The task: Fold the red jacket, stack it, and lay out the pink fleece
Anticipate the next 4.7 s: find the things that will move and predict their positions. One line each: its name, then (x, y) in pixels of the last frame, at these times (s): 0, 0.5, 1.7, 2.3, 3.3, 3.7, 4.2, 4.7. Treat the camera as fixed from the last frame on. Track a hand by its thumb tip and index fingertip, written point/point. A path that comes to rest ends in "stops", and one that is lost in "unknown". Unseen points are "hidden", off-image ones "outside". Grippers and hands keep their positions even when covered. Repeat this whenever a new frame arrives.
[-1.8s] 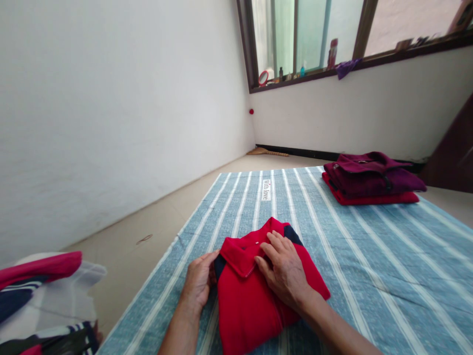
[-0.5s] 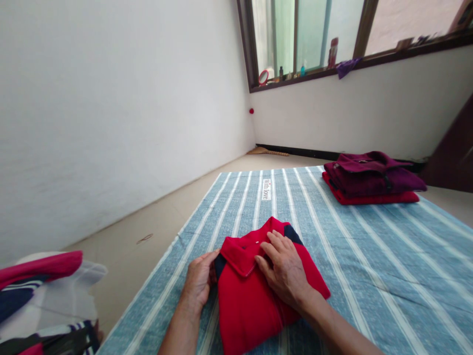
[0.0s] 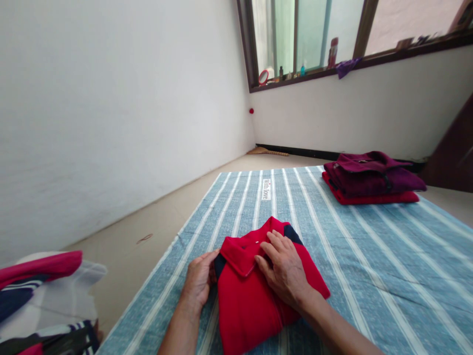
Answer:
right hand: (259, 256)/(258, 250) (259, 256)/(259, 249) (259, 256)/(258, 249) (259, 256)/(259, 249) (259, 257)/(259, 250) (259, 257)/(260, 248) (257, 259)/(263, 236) (253, 263)/(263, 236)

